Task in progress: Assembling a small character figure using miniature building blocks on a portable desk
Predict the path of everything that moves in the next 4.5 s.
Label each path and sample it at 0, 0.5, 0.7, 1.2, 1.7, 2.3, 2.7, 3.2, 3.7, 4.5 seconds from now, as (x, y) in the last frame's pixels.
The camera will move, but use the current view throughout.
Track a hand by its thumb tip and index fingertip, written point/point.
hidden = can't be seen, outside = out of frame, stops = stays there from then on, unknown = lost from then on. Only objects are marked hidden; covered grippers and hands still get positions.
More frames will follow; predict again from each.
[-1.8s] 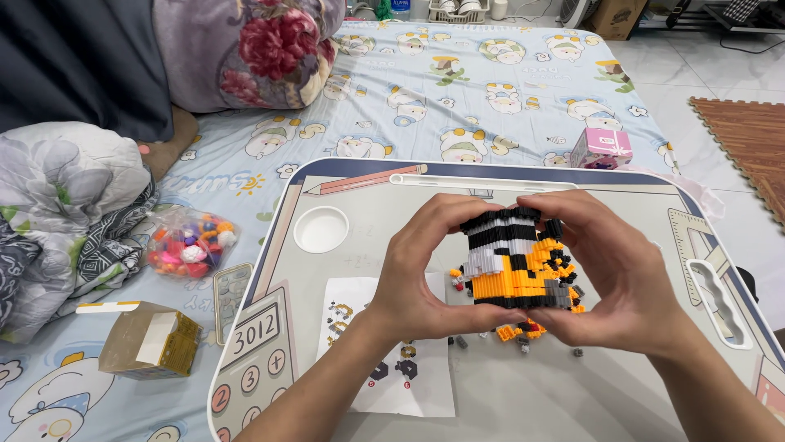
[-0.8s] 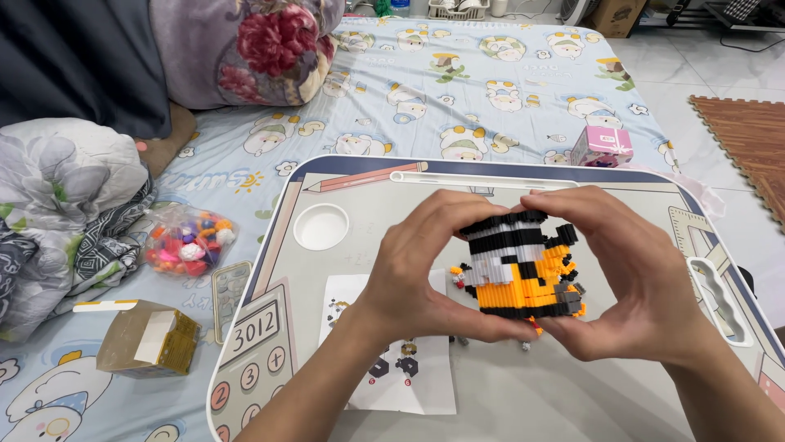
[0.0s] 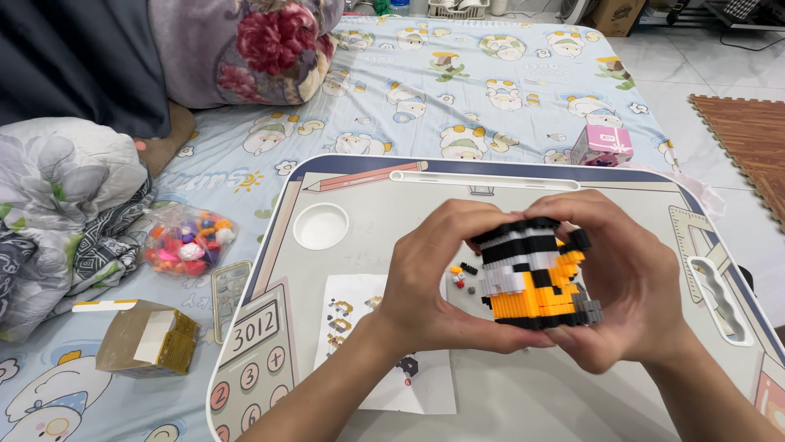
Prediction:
black, white and orange block figure: (530, 274) (491, 232) (481, 227) (479, 221) (491, 229) (498, 250) (521, 249) (509, 256) stops
left hand: (551, 344)/(514, 220) (508, 286)/(476, 183) (502, 265)/(470, 184) (503, 264)/(470, 178) (507, 280)/(484, 185) (520, 290)/(484, 206) (517, 307)/(495, 194) (517, 308)/(494, 205) (520, 313)/(490, 213) (516, 301)/(500, 215)
right hand: (558, 328)/(547, 216) (528, 279)/(533, 239) (522, 261)/(519, 241) (512, 253)/(514, 226) (519, 266)/(527, 236) (523, 293)/(530, 201) (536, 302)/(550, 202) (533, 302)/(534, 272) (533, 307)/(536, 279) (526, 309)/(535, 224)

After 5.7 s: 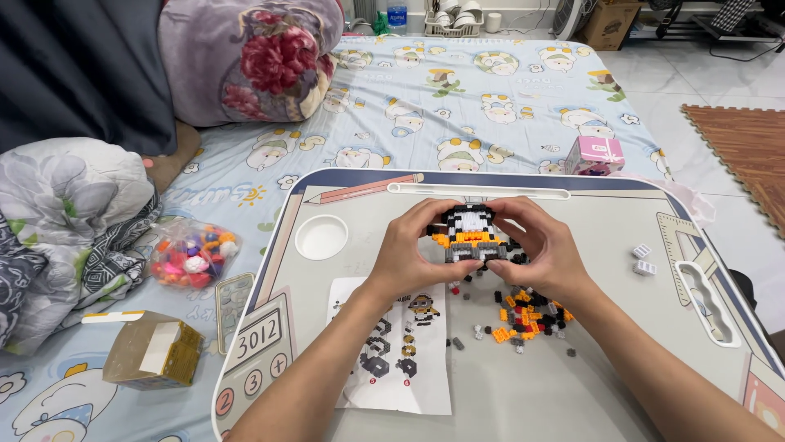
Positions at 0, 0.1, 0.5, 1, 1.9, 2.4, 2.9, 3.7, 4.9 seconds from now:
black, white and orange block figure: (470, 233) (472, 235) (474, 234) (478, 234) (477, 233) (480, 235) (483, 237) stops

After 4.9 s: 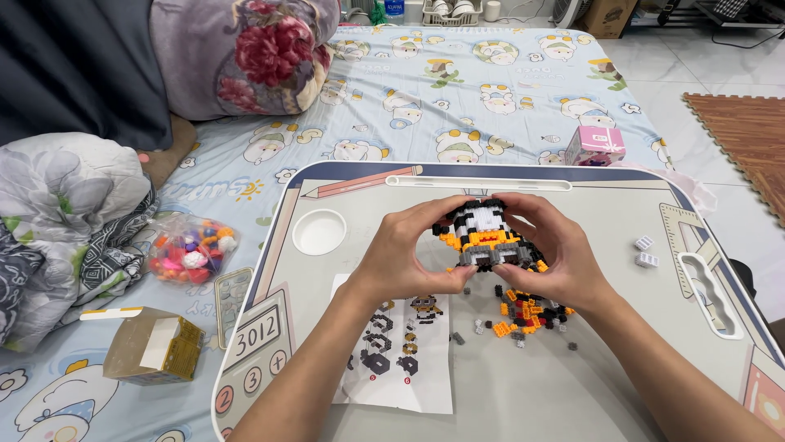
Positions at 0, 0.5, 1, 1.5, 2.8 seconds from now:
left hand: (468, 271)/(469, 198) (473, 276)/(475, 201) (476, 275)/(467, 189) (485, 277)/(481, 196) (491, 273)/(474, 183)
right hand: (493, 274)/(500, 199) (497, 275)/(505, 200) (506, 267)/(512, 190) (499, 277)/(504, 197) (499, 263)/(494, 226)

